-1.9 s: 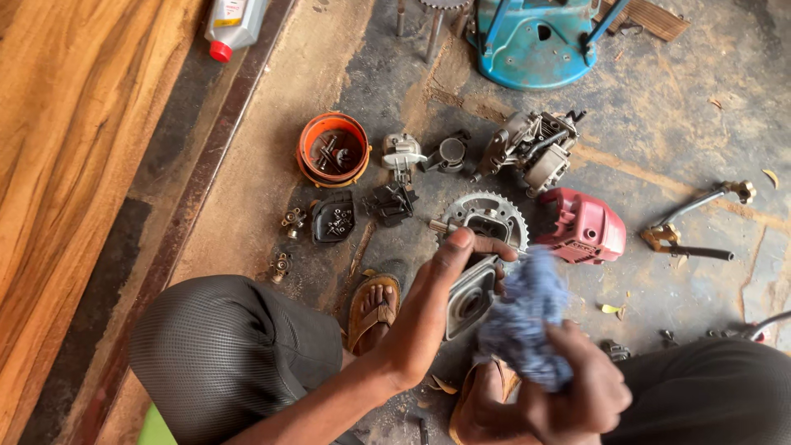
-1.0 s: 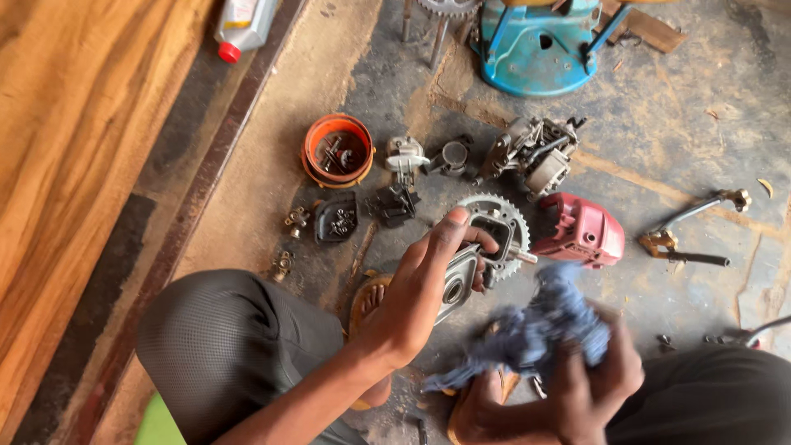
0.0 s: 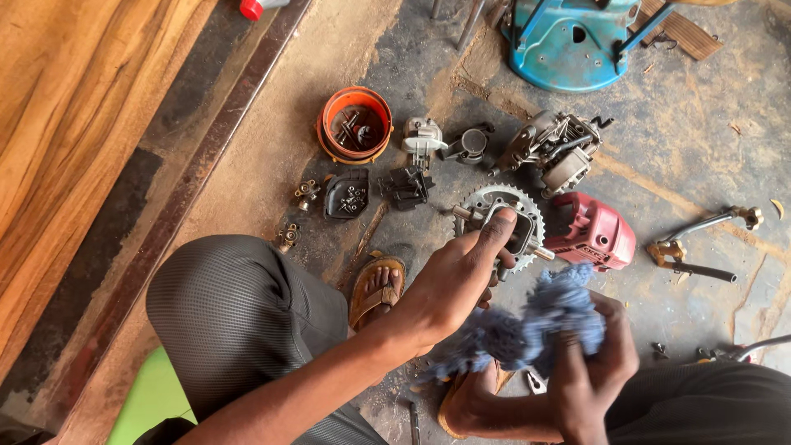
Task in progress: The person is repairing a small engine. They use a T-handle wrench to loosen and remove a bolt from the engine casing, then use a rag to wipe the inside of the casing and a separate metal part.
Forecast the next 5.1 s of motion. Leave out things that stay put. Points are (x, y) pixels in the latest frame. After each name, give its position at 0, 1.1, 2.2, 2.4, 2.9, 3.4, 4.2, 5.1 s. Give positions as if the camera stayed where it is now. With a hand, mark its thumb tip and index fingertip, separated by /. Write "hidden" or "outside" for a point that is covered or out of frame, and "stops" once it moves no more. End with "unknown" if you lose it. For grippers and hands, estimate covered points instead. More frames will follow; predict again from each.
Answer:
blue rag: (538, 324) (492, 348) (543, 386) (462, 301) (467, 313) (574, 399) (600, 415) (509, 426)
square metal cover plate with round hole: hidden hidden hidden hidden hidden (521, 267) (542, 275) (543, 344)
left hand: (504, 216)/(505, 276) (515, 231)/(512, 282) (527, 230)/(538, 269) (550, 284)/(535, 241) (526, 276)/(525, 245) (507, 200)/(552, 257) (526, 227)/(572, 279) (544, 265)/(581, 345)
right hand: (567, 327)/(575, 302) (487, 360)/(503, 319) (523, 376)/(538, 338) (528, 379)/(537, 339) (559, 399)/(559, 360) (580, 420)/(576, 380) (615, 410)/(597, 383) (547, 411)/(546, 371)

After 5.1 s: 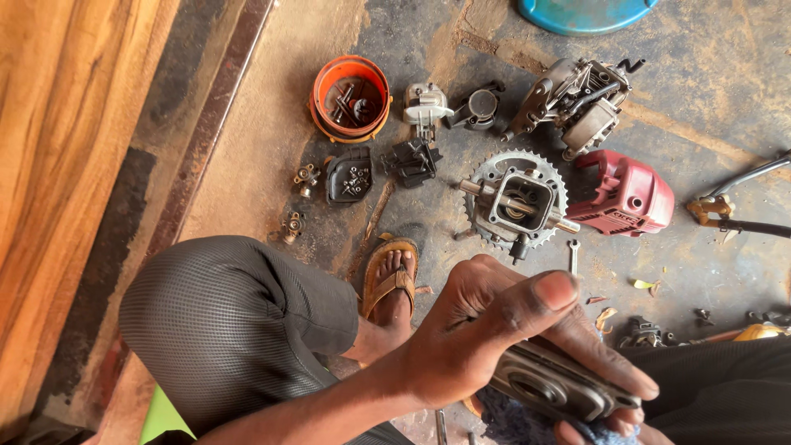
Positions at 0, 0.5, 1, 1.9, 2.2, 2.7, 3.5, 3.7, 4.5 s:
blue rag: (531, 424) (523, 421) (585, 385) (549, 389) (533, 410) (522, 370) (510, 381) (512, 382) (665, 378)
square metal cover plate with round hole: (550, 383) (544, 395) (541, 330) (522, 280) (534, 294) (555, 291) (562, 298) (564, 301) (570, 354)
left hand: (546, 292)/(599, 376) (550, 291)/(588, 373) (540, 264)/(613, 286) (564, 274)/(571, 274) (583, 294)/(584, 282) (572, 291)/(584, 283) (569, 289)/(585, 291) (568, 298)/(586, 302) (571, 294)/(597, 308)
right hand: (572, 407)/(569, 365) (544, 399)/(546, 356) (585, 394)/(594, 351) (542, 400)/(553, 352) (536, 393)/(542, 349) (517, 393)/(522, 337) (501, 401)/(517, 344) (500, 401)/(514, 348) (551, 406)/(582, 354)

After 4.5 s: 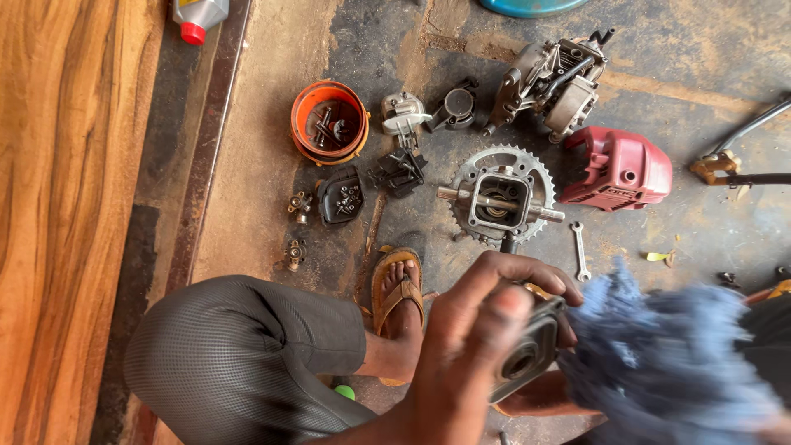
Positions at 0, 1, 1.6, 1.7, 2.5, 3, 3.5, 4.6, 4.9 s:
blue rag: (661, 358) (507, 387) (654, 364) (649, 376) (524, 349) (524, 332) (514, 354) (525, 382) (611, 322)
square metal cover plate with round hole: (525, 352) (475, 342) (496, 361) (504, 367) (451, 354) (468, 355) (484, 356) (452, 310) (477, 313)
left hand: (510, 296)/(555, 302) (492, 344)/(513, 300) (455, 299)/(542, 306) (471, 325)/(549, 324) (491, 321)/(519, 322) (487, 297)/(517, 303) (536, 370)/(532, 331) (462, 315)/(501, 284) (447, 291)/(516, 292)
right hand: (552, 400)/(575, 344) (501, 398)/(507, 362) (627, 387)/(635, 331) (571, 399)/(596, 342) (508, 377)/(522, 346) (501, 381)/(512, 344) (499, 376)/(501, 335) (572, 341)/(565, 310) (659, 332)/(662, 311)

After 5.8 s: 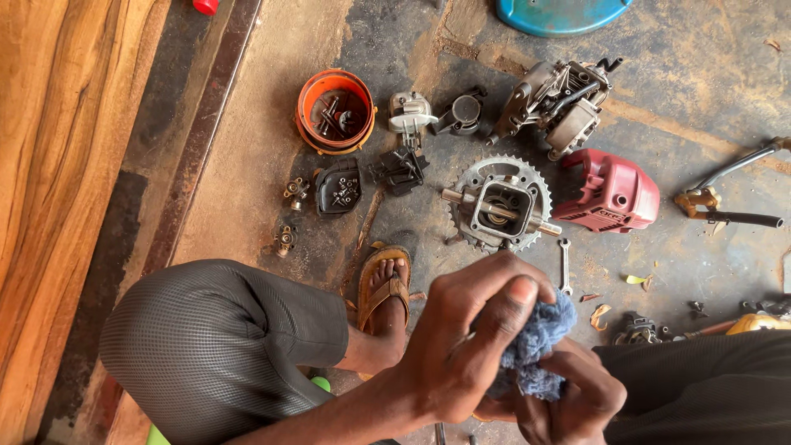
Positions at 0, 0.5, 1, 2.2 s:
blue rag: (538, 344) (523, 327) (490, 413) (479, 329)
square metal cover plate with round hole: hidden hidden (503, 367) (460, 328)
left hand: (525, 287)/(540, 306) (504, 281)/(519, 301) (544, 402)/(548, 345) (519, 347)/(514, 275)
right hand: (523, 381)/(558, 355) (497, 376)/(502, 345) (477, 410)/(474, 391) (482, 384)/(478, 342)

